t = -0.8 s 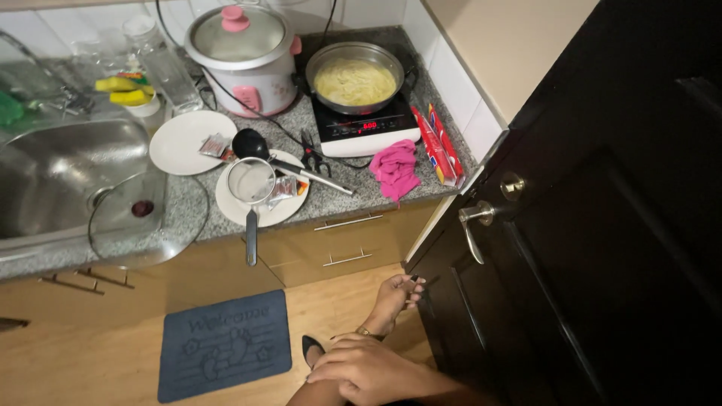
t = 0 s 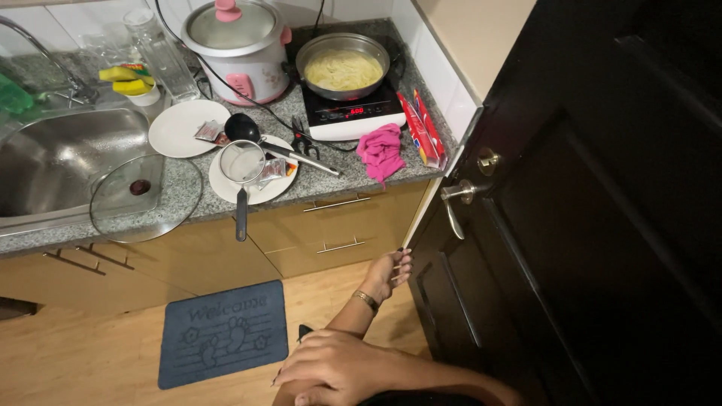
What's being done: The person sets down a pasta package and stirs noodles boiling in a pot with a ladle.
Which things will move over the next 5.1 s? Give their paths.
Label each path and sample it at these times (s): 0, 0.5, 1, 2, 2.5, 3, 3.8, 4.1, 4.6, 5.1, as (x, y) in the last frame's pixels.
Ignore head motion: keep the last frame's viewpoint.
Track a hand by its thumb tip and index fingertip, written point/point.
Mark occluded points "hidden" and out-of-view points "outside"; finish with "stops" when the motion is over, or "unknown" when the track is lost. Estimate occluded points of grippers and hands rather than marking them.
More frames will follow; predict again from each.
left hand: (401, 254)/(408, 253) (388, 258)/(398, 258) (376, 257)/(387, 262) (372, 261)/(384, 262) (368, 257)/(380, 257) (359, 244)/(367, 250) (324, 218)/(345, 227) (323, 218)/(330, 232) (303, 210)/(322, 212) (313, 199)/(324, 195)
right hand: (298, 401)/(285, 377) (318, 329)/(338, 336) (297, 394)/(279, 388) (301, 379)/(285, 364) (297, 343)/(283, 343) (300, 260)/(294, 254) (335, 192)/(328, 187) (327, 202)/(325, 190) (285, 184)/(280, 191) (328, 168)/(325, 167)

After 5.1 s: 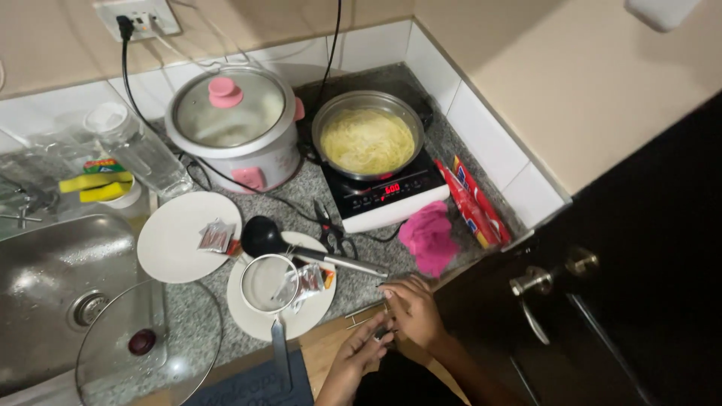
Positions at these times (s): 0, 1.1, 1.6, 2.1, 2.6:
left hand: (377, 337)/(382, 316) (405, 272)/(412, 288) (389, 270)/(395, 281) (387, 281)/(393, 288) (379, 287)/(385, 294)
right hand: (390, 293)/(384, 288) (395, 291)/(378, 263) (379, 296)/(363, 275) (369, 302)/(355, 272) (364, 294)/(351, 262)

